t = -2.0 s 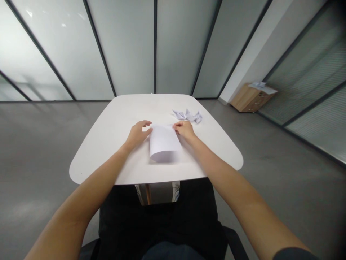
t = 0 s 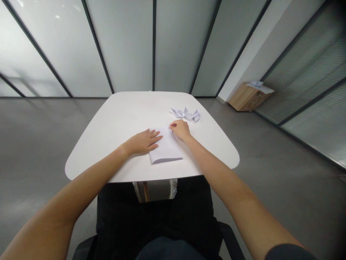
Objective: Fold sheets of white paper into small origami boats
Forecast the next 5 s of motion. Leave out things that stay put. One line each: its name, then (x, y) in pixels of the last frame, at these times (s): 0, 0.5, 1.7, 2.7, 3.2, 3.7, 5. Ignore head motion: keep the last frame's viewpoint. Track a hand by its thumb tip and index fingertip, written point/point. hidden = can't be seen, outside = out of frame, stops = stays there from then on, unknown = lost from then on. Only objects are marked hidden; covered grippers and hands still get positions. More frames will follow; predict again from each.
left hand: (159, 148)/(163, 140) (159, 151)/(163, 142) (159, 150)/(165, 142) (153, 166)/(167, 145) (155, 164)/(167, 141) (155, 157)/(165, 143) (155, 158)/(166, 137)

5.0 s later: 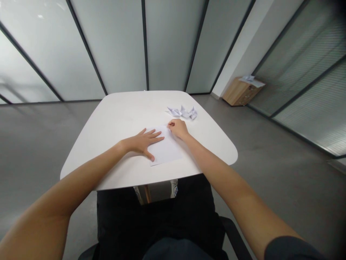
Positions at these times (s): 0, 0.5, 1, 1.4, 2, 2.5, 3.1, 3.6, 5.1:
white paper sheet: (164, 146) (164, 146) (162, 146) (159, 141) (154, 136) (154, 132) (153, 132) (155, 150) (153, 145)
left hand: (154, 160)/(164, 138) (159, 147)/(163, 139) (162, 160)/(166, 142) (150, 130)/(148, 119) (143, 132)/(141, 129) (142, 130)/(140, 127) (142, 130)/(140, 129) (147, 139)/(148, 137) (143, 138)/(148, 134)
right hand: (168, 126)/(167, 126) (167, 126)/(167, 126) (168, 126)/(167, 126) (168, 125)/(167, 125) (166, 119)/(167, 118) (162, 131)/(167, 129) (164, 133)/(168, 131) (162, 130)/(163, 128) (156, 137)/(153, 133)

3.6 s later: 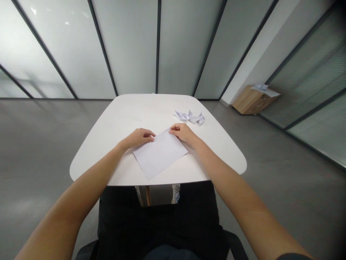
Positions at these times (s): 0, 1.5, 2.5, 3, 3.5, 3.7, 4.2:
left hand: (154, 140)/(155, 138) (150, 139)/(155, 135) (153, 149)/(160, 143) stops
right hand: (169, 133)/(170, 131) (163, 139)/(160, 135) (162, 139)/(159, 135) (162, 138)/(159, 133) (174, 136)/(175, 134) (175, 136)/(176, 134) (170, 140)/(166, 138)

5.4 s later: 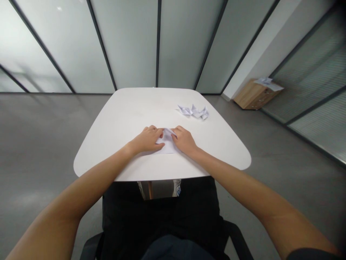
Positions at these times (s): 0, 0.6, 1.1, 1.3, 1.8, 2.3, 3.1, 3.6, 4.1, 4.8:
left hand: (164, 144)/(164, 136) (163, 144)/(164, 139) (161, 146)/(162, 140) (161, 146)/(162, 141) (161, 147)/(162, 142) (159, 143)/(163, 135) (159, 143)/(165, 140) (162, 146)/(166, 141) stops
right hand: (173, 134)/(169, 131) (174, 137)/(167, 135) (172, 140)/(164, 139) (171, 144)/(164, 138) (171, 144)/(164, 138) (166, 147)/(162, 133) stops

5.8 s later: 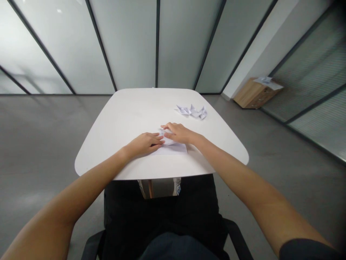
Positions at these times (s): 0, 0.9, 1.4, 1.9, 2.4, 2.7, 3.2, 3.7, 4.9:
left hand: (159, 146)/(166, 144) (160, 146)/(166, 143) (160, 146)/(166, 144) (160, 146)/(166, 143) (160, 146)/(165, 144) (160, 146)/(166, 144) (155, 154)/(162, 143) (148, 160)/(154, 148) (163, 147)/(167, 144)
right hand: (163, 135)/(162, 129) (162, 141)/(161, 129) (161, 145)/(161, 130) (160, 146)/(160, 130) stops

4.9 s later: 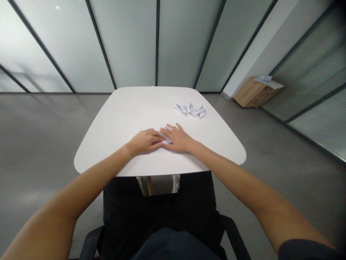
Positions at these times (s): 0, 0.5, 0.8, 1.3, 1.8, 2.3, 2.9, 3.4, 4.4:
white paper sheet: (164, 142) (159, 142) (159, 141) (160, 142) (161, 143) (162, 142) (162, 142) (157, 137) (157, 130)
left hand: (162, 144)/(165, 142) (156, 133)/(162, 129) (155, 133)/(161, 127) (157, 133)/(161, 129) (157, 134)/(161, 131) (156, 134)/(161, 131) (156, 134)/(161, 131) (154, 128)/(154, 130) (152, 135)/(154, 134)
right hand: (160, 146)/(159, 131) (161, 146)/(158, 131) (161, 146)/(159, 131) (162, 146)/(159, 132) (166, 150)/(163, 135) (177, 155)/(173, 140) (185, 159)/(180, 145) (165, 147)/(161, 136) (167, 138)/(162, 131)

